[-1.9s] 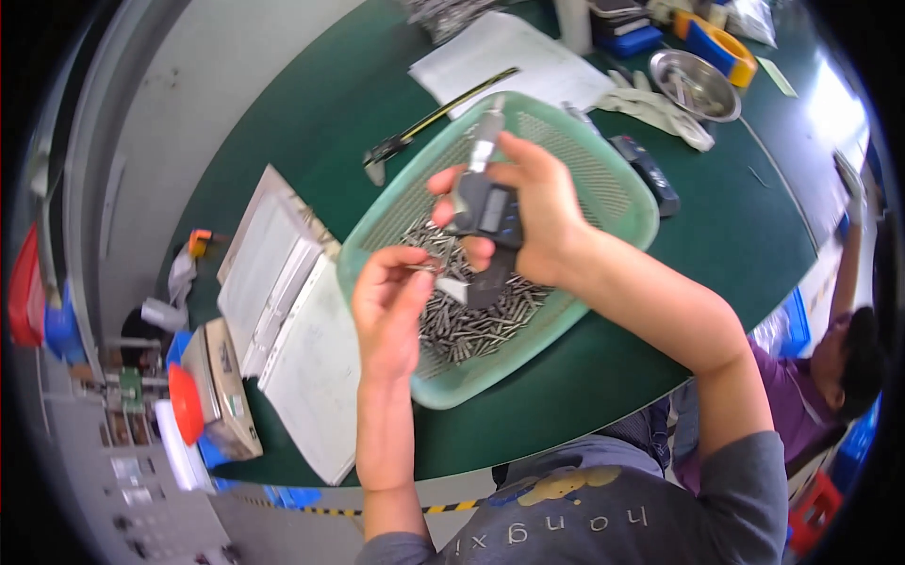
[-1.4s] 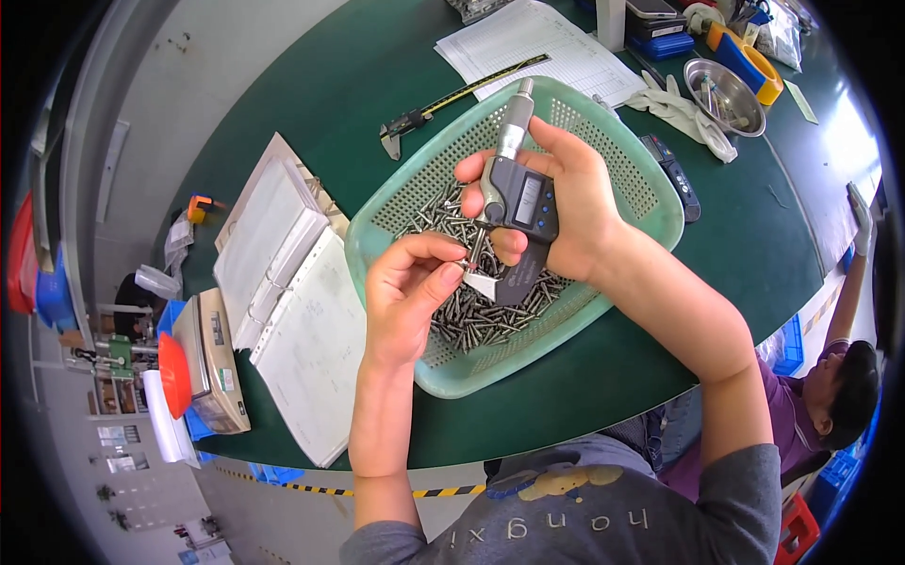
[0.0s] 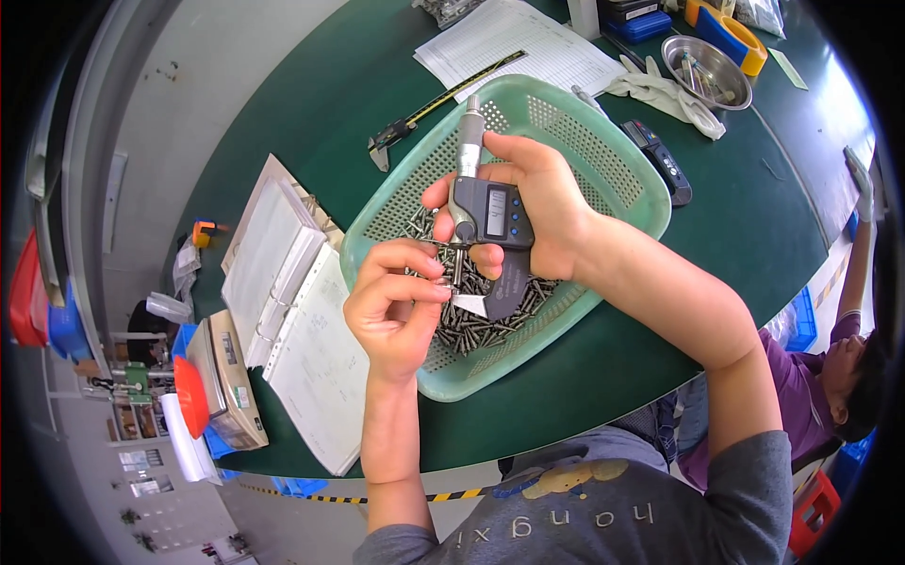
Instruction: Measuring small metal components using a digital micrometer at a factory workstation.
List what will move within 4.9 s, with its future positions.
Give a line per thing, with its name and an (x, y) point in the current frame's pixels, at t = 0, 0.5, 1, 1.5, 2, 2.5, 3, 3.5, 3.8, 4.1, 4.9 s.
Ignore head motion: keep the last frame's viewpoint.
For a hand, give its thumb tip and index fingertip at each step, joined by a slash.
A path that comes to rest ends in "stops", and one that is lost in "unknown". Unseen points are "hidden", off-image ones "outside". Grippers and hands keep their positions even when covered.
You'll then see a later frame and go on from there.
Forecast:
digital micrometer: (488, 215) (490, 215) (460, 212) (410, 206) (371, 192) (414, 184) (470, 185) (505, 182) (499, 179) (508, 190) (504, 194)
small metal pin: hidden hidden hidden hidden hidden hidden hidden hidden hidden (421, 240) (441, 255)
left hand: (445, 288)/(441, 294) (449, 290)/(442, 299) (423, 301)/(417, 297) (374, 268)/(394, 236) (369, 248)/(378, 226) (416, 220)/(409, 190) (448, 243)/(447, 203) (497, 270)/(490, 221) (483, 253)/(474, 222) (403, 234)/(417, 223) (419, 253)/(428, 231)
right hand: (489, 139)/(438, 200) (487, 137)/(436, 203) (447, 133)/(418, 208) (414, 110)/(387, 189) (391, 111)/(356, 172) (442, 96)/(398, 169) (494, 106)/(433, 169) (533, 119)/(467, 149) (529, 114)/(459, 148) (532, 111)/(460, 160) (523, 114)/(457, 166)

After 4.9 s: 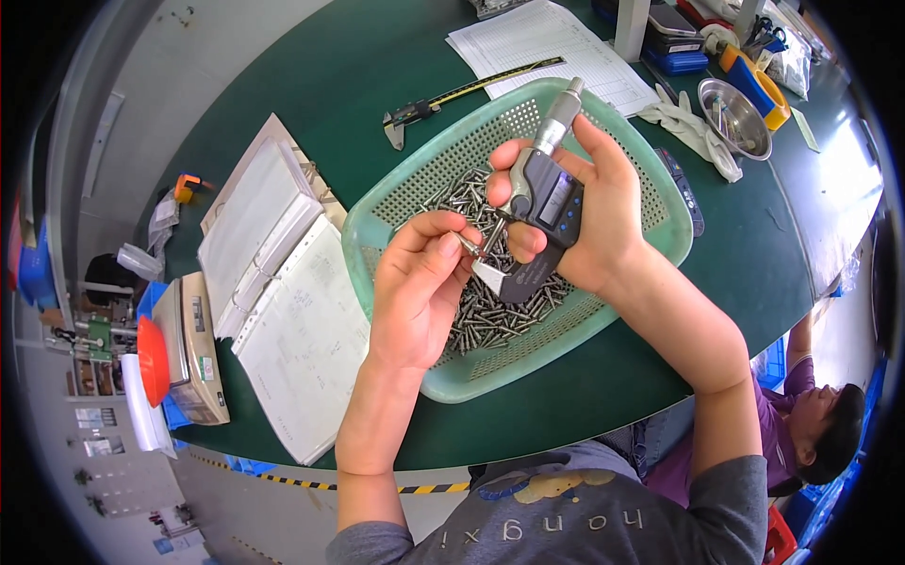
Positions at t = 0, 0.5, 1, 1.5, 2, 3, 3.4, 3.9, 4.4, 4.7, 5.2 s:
digital micrometer: (544, 195) (543, 195) (529, 188) (446, 174) (453, 150) (457, 164) (480, 167) (538, 193) (551, 188) (549, 192) (544, 197)
small metal pin: hidden hidden hidden hidden hidden hidden hidden (443, 227) (471, 231) (467, 241) (469, 249)
left hand: (444, 240)/(456, 218) (449, 245)/(452, 222) (434, 249)/(434, 221) (377, 217)/(402, 197) (440, 223)/(441, 180) (407, 208)/(403, 179) (429, 205)/(427, 194) (423, 220)/(434, 227) (447, 224)/(457, 226) (447, 232)/(454, 232) (455, 239)/(456, 240)
right hand: (578, 119)/(503, 156) (575, 120)/(501, 158) (559, 106)/(493, 159) (507, 94)/(443, 154) (518, 84)/(449, 124) (521, 92)/(454, 137) (531, 97)/(460, 140) (582, 115)/(504, 147) (594, 120)/(510, 149) (584, 119)/(507, 150) (576, 107)/(500, 159)

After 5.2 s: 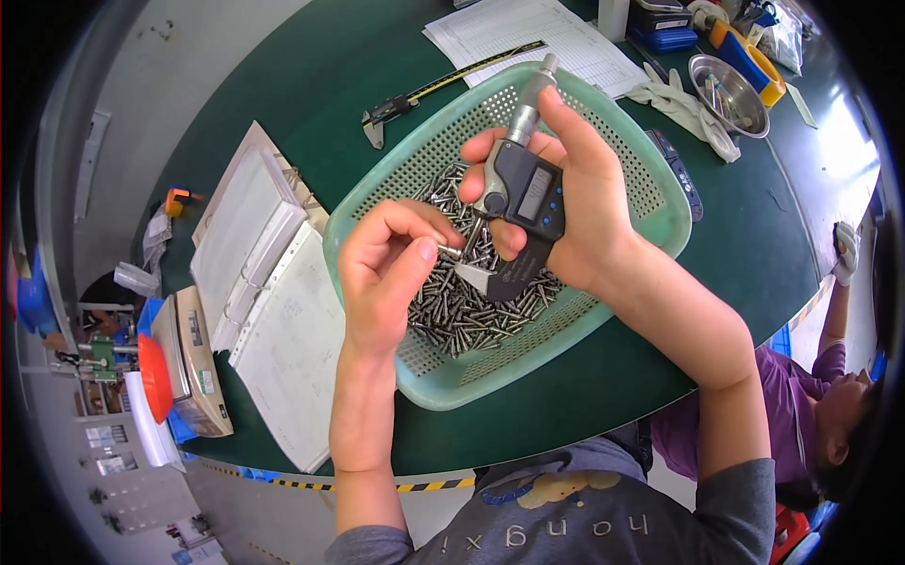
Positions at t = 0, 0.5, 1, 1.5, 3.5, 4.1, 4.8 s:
digital micrometer: (525, 191) (526, 191) (528, 187) (520, 187) (433, 155) (436, 159) (436, 182)
left hand: (432, 242)/(434, 243) (444, 241)/(439, 235) (450, 248)/(440, 240) (440, 238)/(436, 231) (385, 208)/(387, 193) (381, 208)/(383, 195) (372, 223)/(372, 207)
right hand: (553, 91)/(475, 153) (563, 91)/(475, 144) (567, 87)/(480, 147) (557, 91)/(470, 146) (473, 96)/(430, 128) (478, 99)/(432, 124) (496, 106)/(434, 146)

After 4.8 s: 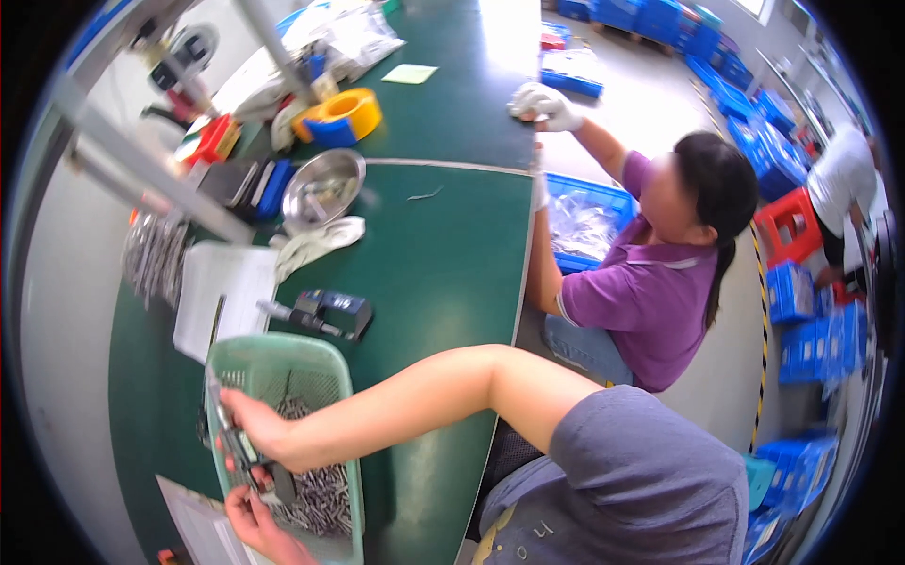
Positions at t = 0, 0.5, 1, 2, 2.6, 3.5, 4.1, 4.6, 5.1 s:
digital micrometer: (243, 452) (267, 427) (268, 426) (263, 438) (262, 419) stops
left hand: (250, 491)/(243, 481) (262, 488)/(254, 477) (275, 485)/(268, 477) (274, 490)/(270, 484) (332, 462)/(319, 453) (261, 480)/(253, 473) (259, 485)/(258, 476) (269, 486)/(263, 484) (273, 488)/(267, 483)
right hand: (227, 383)/(225, 435) (235, 371)/(231, 427) (236, 368)/(233, 432) (217, 379)/(231, 441) (235, 360)/(229, 418) (231, 365)/(231, 422) (235, 363)/(229, 420) (233, 367)/(229, 425) (226, 378)/(228, 405)

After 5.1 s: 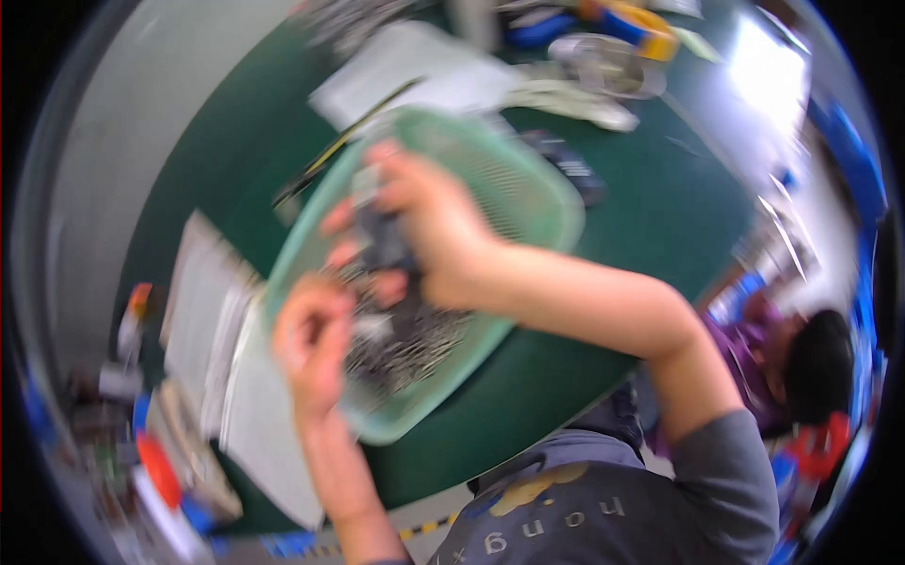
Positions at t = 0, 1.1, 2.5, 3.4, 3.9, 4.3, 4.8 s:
digital micrometer: (382, 240) (312, 258) (377, 247) (392, 231) (392, 238) (390, 245) (389, 248)
left hand: (337, 323)/(331, 313) (278, 320)/(286, 295) (326, 312)/(324, 304) (375, 305)/(364, 290) (356, 322)/(338, 314) (359, 330)/(342, 328) (360, 332)/(346, 327)
right hand: (372, 161)/(342, 195) (321, 165)/(292, 243) (375, 155)/(321, 231) (404, 148)/(340, 210) (393, 153)/(335, 219) (390, 164)/(334, 234) (387, 158)/(333, 238)

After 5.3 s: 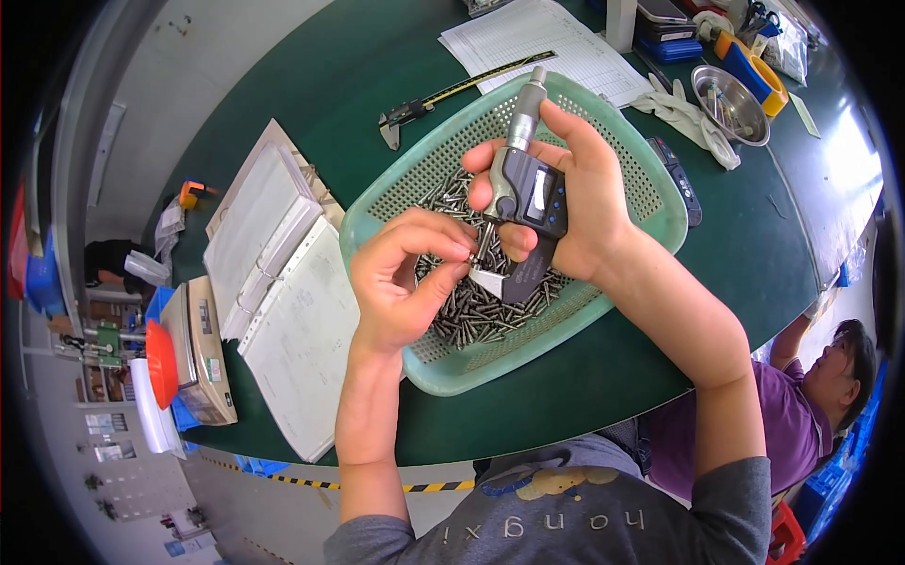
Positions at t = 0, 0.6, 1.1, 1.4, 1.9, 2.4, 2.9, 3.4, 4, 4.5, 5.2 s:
digital micrometer: (527, 191) (528, 196) (526, 198) (504, 194) (445, 183) (460, 176) (479, 177) (537, 183) (532, 191) (527, 196) (532, 180)
small metal pin: hidden hidden hidden hidden hidden hidden hidden (467, 243) (474, 258) (473, 265) hidden
left hand: (469, 266)/(461, 252) (462, 266)/(461, 249) (464, 269)/(458, 251) (451, 259)/(444, 240) (392, 240)/(394, 227) (460, 260)/(467, 222) (451, 251)/(454, 224) (469, 248)/(453, 235) (470, 258)/(462, 245) (464, 264)/(465, 251) (503, 279)/(505, 256)
right hand: (552, 103)/(479, 165) (555, 99)/(476, 164) (549, 100)/(476, 166) (522, 108)/(472, 146) (484, 100)/(416, 167) (503, 95)/(435, 156) (531, 100)/(455, 147) (569, 109)/(488, 149) (555, 112)/(482, 160) (551, 99)/(481, 164) (562, 107)/(484, 145)

